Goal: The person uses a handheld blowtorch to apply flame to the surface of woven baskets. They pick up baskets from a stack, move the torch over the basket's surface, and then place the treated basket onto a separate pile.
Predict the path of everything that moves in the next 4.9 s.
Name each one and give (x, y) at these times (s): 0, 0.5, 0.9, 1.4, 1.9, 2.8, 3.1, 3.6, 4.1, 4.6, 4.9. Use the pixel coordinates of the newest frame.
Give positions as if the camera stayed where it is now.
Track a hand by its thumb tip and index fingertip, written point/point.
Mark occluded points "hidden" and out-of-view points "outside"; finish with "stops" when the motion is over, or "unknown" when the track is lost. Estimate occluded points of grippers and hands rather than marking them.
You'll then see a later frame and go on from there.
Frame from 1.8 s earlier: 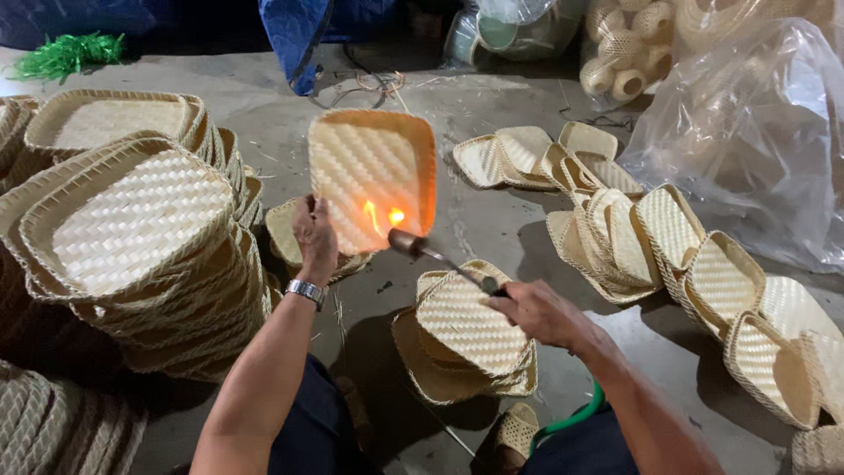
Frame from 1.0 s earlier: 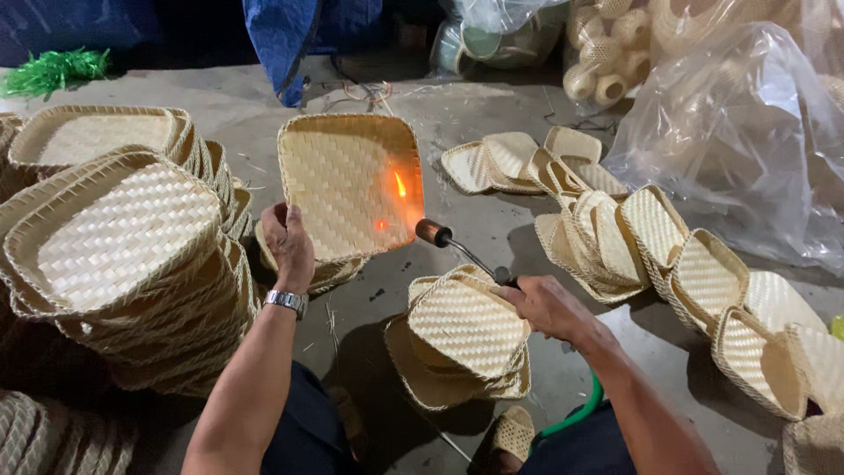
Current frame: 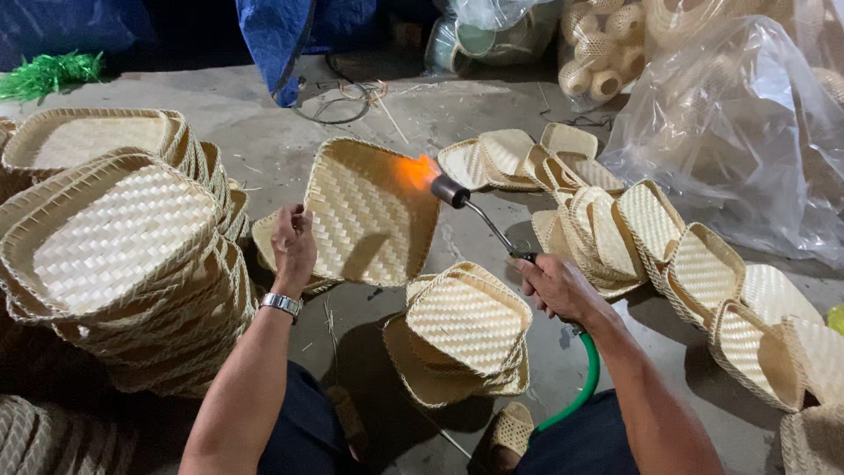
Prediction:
blowtorch with green hose: (491, 226) (470, 227) (518, 222) (520, 227) (447, 251) (443, 230) (425, 248) (417, 282) (444, 237) (462, 231) (482, 215)
shallow woven bamboo basket: (371, 214) (388, 235) (362, 251) (362, 268) (365, 249) (360, 237) (353, 226) (325, 202) (346, 222) (355, 224) (357, 221)
left hand: (308, 215)/(303, 213) (337, 219)/(331, 213) (332, 232)/(348, 212) (329, 239)/(338, 216) (347, 234)/(336, 211) (315, 215)/(324, 211) (306, 214)/(314, 210) (267, 210)/(271, 199) (287, 217)/(294, 207) stops
right hand: (518, 264)/(532, 291) (498, 261)/(512, 290) (544, 261)/(557, 295) (542, 265)/(557, 296) (483, 282)/(493, 304) (470, 269)/(483, 291) (458, 282)/(461, 298) (453, 306)/(472, 321) (475, 270)/(490, 292) (492, 263)/(498, 282) (506, 248)/(517, 271)

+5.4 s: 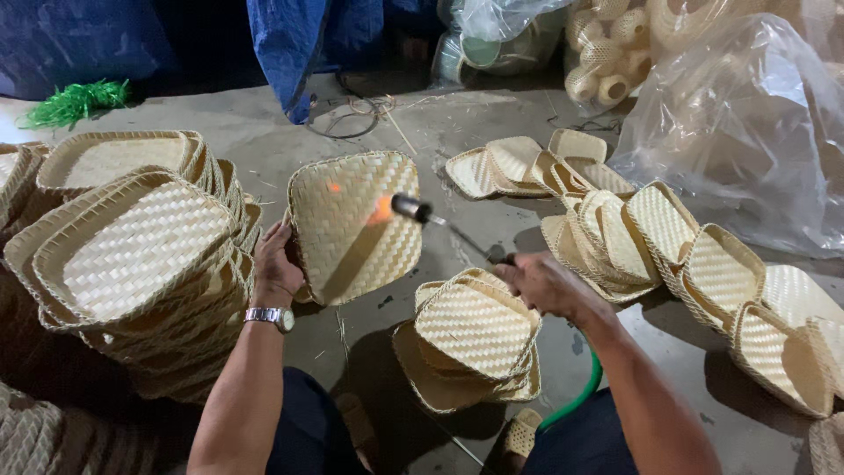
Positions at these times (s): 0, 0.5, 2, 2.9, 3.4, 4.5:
blowtorch with green hose: (468, 240) (484, 233) (439, 266) (444, 284) (519, 227) (523, 220)
shallow woven bamboo basket: (356, 226) (344, 214) (328, 205) (352, 234) (314, 208) (311, 255)
left hand: (287, 224)/(293, 214) (267, 224)/(279, 208) (264, 220)/(272, 203) (299, 220)/(306, 215) (348, 226)/(339, 207) (292, 272)/(300, 286)
right hand: (496, 267)/(508, 287) (513, 261)/(530, 287) (475, 299)/(489, 317) (480, 307)/(487, 315) (549, 268)/(560, 292) (549, 264)/(567, 284)

